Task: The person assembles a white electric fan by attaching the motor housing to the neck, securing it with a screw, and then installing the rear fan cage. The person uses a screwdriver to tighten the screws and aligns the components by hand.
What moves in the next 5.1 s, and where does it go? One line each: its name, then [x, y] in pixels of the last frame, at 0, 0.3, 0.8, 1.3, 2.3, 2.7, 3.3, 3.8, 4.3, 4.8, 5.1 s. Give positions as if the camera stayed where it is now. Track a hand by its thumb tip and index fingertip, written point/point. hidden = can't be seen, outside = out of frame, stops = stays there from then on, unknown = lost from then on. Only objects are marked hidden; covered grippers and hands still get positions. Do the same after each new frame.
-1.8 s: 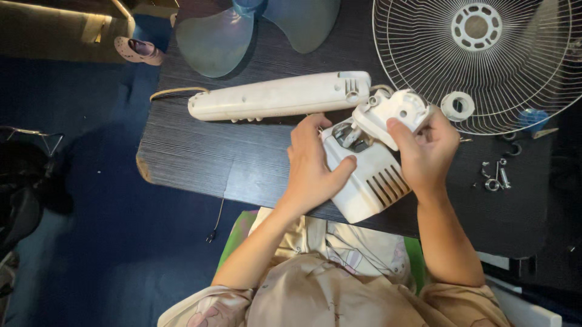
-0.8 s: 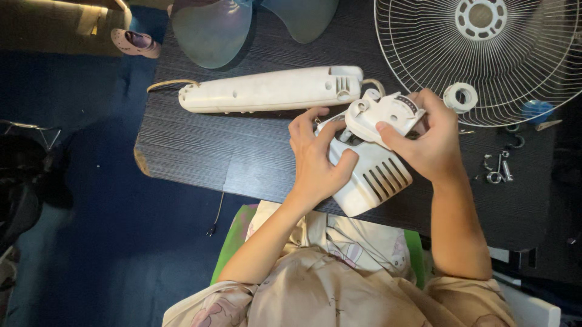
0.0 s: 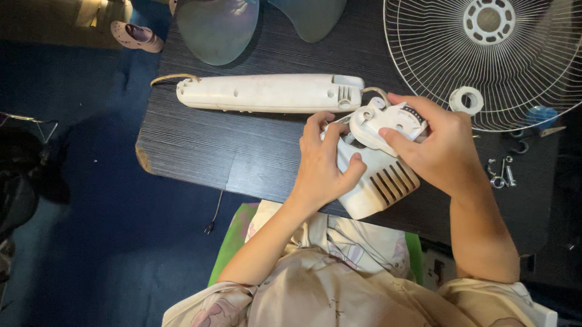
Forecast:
white vented fan motor housing: [376, 178] [379, 180] [374, 184] [385, 187] [386, 184] [383, 186] [388, 187] [385, 191] [381, 194] [379, 191] [382, 188]
white fan neck pivot bracket: [386, 125] [385, 125] [376, 132] [383, 139] [385, 138] [389, 141] [401, 138] [397, 146] [398, 146] [410, 147] [416, 119]
long white fan stand column: [271, 94] [271, 94] [271, 94] [271, 94] [271, 94] [271, 94] [271, 94] [271, 94] [271, 94] [312, 100] [309, 96]
left hand: [359, 160]/[347, 127] [358, 160]/[344, 134] [362, 162]/[347, 132] [375, 167]/[351, 137] [371, 167]/[351, 140] [365, 162]/[355, 146] [370, 162]/[363, 135] [375, 156]/[368, 136] [373, 160]/[368, 138] [369, 157]/[364, 141] [366, 158]/[364, 145]
right hand: [383, 132]/[390, 99] [383, 138]/[391, 100] [375, 143]/[389, 104] [383, 152]/[389, 116] [406, 149]/[407, 130] [406, 143]/[411, 127] [415, 136]/[417, 131] [402, 146]/[413, 132] [405, 142]/[419, 134] [415, 146]/[433, 137] [436, 109]/[428, 104]

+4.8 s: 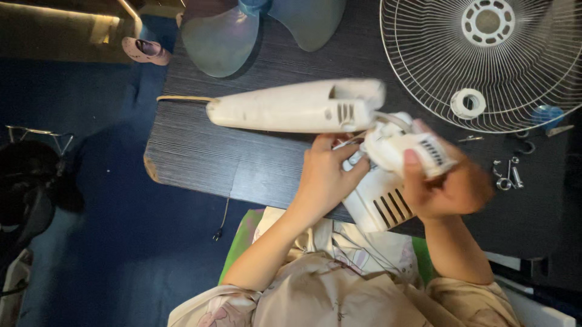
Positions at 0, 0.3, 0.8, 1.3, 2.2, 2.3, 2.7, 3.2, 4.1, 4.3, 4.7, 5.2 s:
white vented fan motor housing: [377, 193] [380, 190] [383, 192] [386, 191] [385, 187] [387, 186] [395, 180] [393, 179] [394, 179] [396, 175] [414, 151] [408, 140]
white fan neck pivot bracket: [405, 148] [412, 120] [379, 123] [362, 120] [364, 111] [367, 113] [374, 112] [378, 106] [383, 106] [382, 108] [388, 112] [400, 126]
long white fan stand column: [296, 106] [296, 102] [272, 111] [256, 111] stops
left hand: [366, 159]/[361, 144] [364, 161]/[361, 148] [374, 165]/[372, 158] [375, 166]/[373, 152] [374, 163]/[369, 150] [377, 161]/[369, 148] [386, 150]/[373, 138] [373, 145]/[372, 134] [372, 146]/[373, 134] [370, 145]/[367, 136] [374, 153]/[372, 143] [377, 152]/[374, 148]
right hand: [410, 147]/[428, 138] [430, 110]/[423, 105] [392, 102]/[379, 80] [370, 120]/[372, 85] [372, 120]/[360, 97] [374, 114]/[366, 96] [375, 116]/[385, 91] [383, 107]/[379, 90] [373, 124]/[374, 101] [369, 126]/[372, 102] [357, 133]/[371, 101] [364, 136]/[427, 76]

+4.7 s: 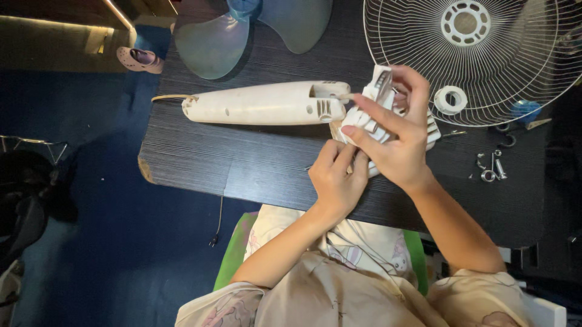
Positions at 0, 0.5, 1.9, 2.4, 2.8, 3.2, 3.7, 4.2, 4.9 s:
white vented fan motor housing: [400, 145] [394, 136] [389, 147] [395, 140] [394, 139] [393, 137] [393, 137] [393, 137] [385, 161]
white fan neck pivot bracket: [372, 109] [384, 122] [414, 112] [403, 117] [390, 116] [385, 117] [385, 116] [387, 127] [375, 115]
long white fan stand column: [266, 104] [266, 104] [296, 103] [287, 104] [242, 101] stops
left hand: [363, 150]/[360, 140] [366, 150]/[362, 145] [383, 148]/[373, 135] [377, 140]/[374, 128] [369, 138]/[368, 134] [363, 139]/[367, 130] [360, 146]/[363, 131] [362, 147]/[366, 134] [353, 153]/[355, 142]
right hand: [345, 130]/[355, 98] [352, 134]/[404, 73] [441, 99]/[444, 93] [425, 104]/[429, 89] [407, 104]/[406, 93] [402, 103]/[401, 93] [397, 105]/[395, 88] [402, 117]/[403, 108] [396, 88]/[386, 81]

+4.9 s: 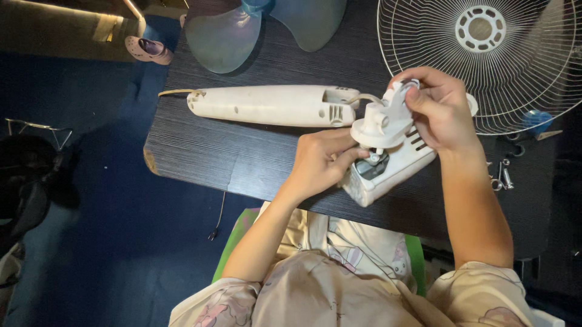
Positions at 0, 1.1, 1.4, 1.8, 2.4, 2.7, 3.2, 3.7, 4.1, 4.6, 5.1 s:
white vented fan motor housing: [393, 165] [388, 158] [386, 156] [387, 154] [385, 153] [387, 154] [390, 155] [394, 163] [387, 169] [387, 171] [378, 171]
white fan neck pivot bracket: [386, 118] [365, 113] [368, 94] [369, 95] [366, 93] [363, 103] [364, 101] [371, 111] [385, 131] [375, 138] [364, 148]
left hand: [361, 156]/[363, 144] [351, 147]/[354, 139] [348, 136]/[351, 121] [350, 136]/[354, 123] [347, 129]/[348, 123] [346, 132]/[349, 125] [355, 169]/[346, 123] [379, 200]/[342, 114] [351, 210]/[336, 113] [344, 209]/[343, 117] [343, 200]/[337, 119]
right hand: [408, 92]/[399, 83] [374, 95]/[368, 84] [377, 69]/[371, 64] [383, 71]/[378, 71] [380, 67]/[377, 61] [372, 78]/[370, 71] [367, 81]/[367, 69] [374, 90]/[371, 82] [406, 116]/[409, 106] [393, 119]/[388, 108] [380, 137]/[380, 127]

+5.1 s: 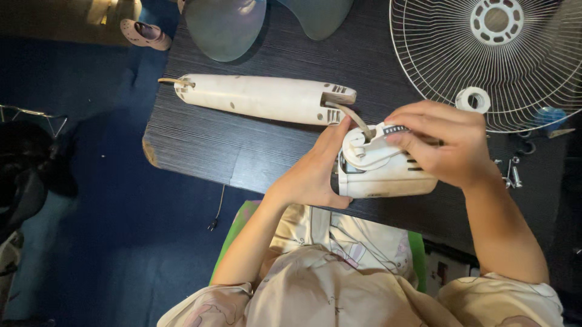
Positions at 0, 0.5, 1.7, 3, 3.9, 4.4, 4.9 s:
white vented fan motor housing: [387, 170] [383, 170] [396, 168] [393, 169] [384, 148] [378, 147] [379, 144]
white fan neck pivot bracket: [373, 145] [373, 148] [388, 175] [383, 170] [365, 105] stops
left hand: [349, 198]/[347, 113] [356, 201]/[345, 120] [375, 208]/[357, 147] [363, 190]/[365, 140] [356, 156]/[349, 110] [353, 160]/[351, 101] [354, 162]/[349, 102]
right hand: [391, 135]/[392, 124] [394, 137]/[399, 125] [369, 189]/[416, 143] [375, 178]/[399, 156] [446, 140]/[450, 125] [452, 179]/[453, 172] [556, 217]/[560, 212]

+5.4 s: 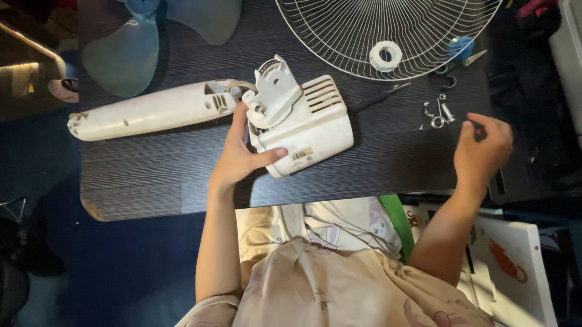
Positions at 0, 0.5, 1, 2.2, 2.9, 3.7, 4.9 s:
small metal screw: [421, 127] [421, 127] [421, 127] [258, 118] stops
right hand: [469, 128]/[471, 120] [463, 132]/[465, 120] [451, 134]/[446, 122] [268, 130]/[262, 121] [259, 123]/[258, 116] [259, 124]/[263, 113] [366, 115]/[363, 100]

